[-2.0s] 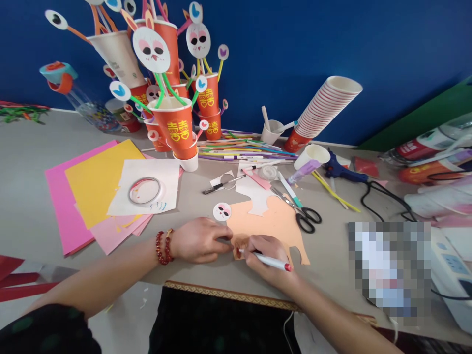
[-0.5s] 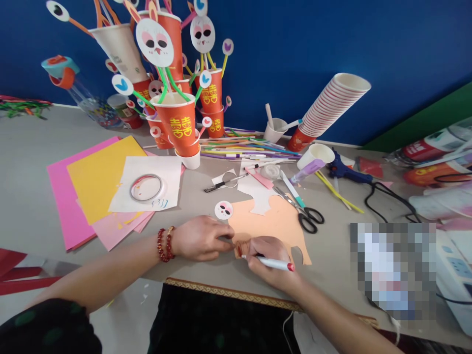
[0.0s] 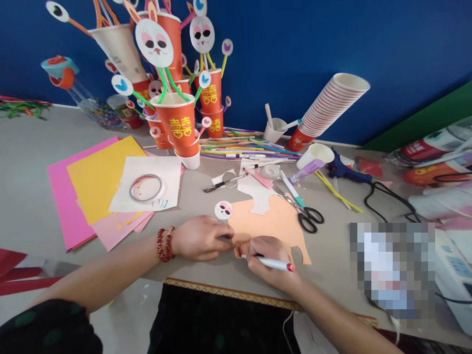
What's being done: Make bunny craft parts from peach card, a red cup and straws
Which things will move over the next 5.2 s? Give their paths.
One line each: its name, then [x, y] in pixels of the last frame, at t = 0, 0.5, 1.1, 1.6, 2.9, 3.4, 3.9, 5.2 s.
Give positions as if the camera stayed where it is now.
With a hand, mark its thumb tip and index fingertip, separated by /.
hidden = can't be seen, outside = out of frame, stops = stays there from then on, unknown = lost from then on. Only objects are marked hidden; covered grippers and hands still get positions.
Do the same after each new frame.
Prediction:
white marker with red end: [274, 264] [273, 263] [273, 263] [277, 251] [276, 258] [275, 259] [277, 262] [276, 258]
right hand: [249, 252]/[255, 264] [249, 253]/[255, 264] [250, 254]/[255, 266] [255, 241]/[259, 244] [259, 250]/[261, 258] [259, 250]/[262, 259] [260, 254]/[264, 263] [258, 249]/[262, 258]

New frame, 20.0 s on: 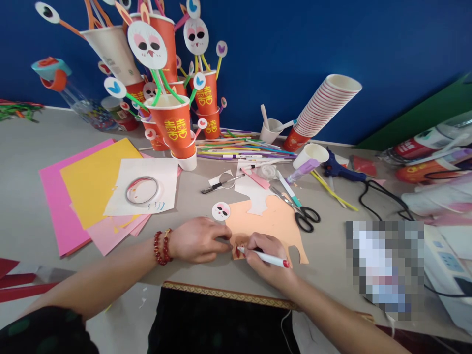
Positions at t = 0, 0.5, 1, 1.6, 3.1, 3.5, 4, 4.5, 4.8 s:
white marker with red end: [266, 257] [268, 259] [267, 260] [268, 261] [293, 266] [295, 265] [278, 264] [296, 276] [274, 232]
left hand: [218, 253]/[228, 252] [218, 252]/[228, 251] [218, 252]/[228, 251] [219, 253]/[229, 251] [242, 252]/[269, 230] [252, 258]/[274, 239] [255, 270]/[283, 252] [286, 301]/[316, 282] [257, 235]/[261, 228]
right hand: [248, 248]/[254, 257] [250, 250]/[255, 258] [250, 253]/[256, 262] [250, 253]/[255, 263] [274, 258]/[271, 262] [283, 258]/[276, 254] [275, 252]/[266, 269] [276, 259]/[265, 268] [288, 237]/[270, 241]

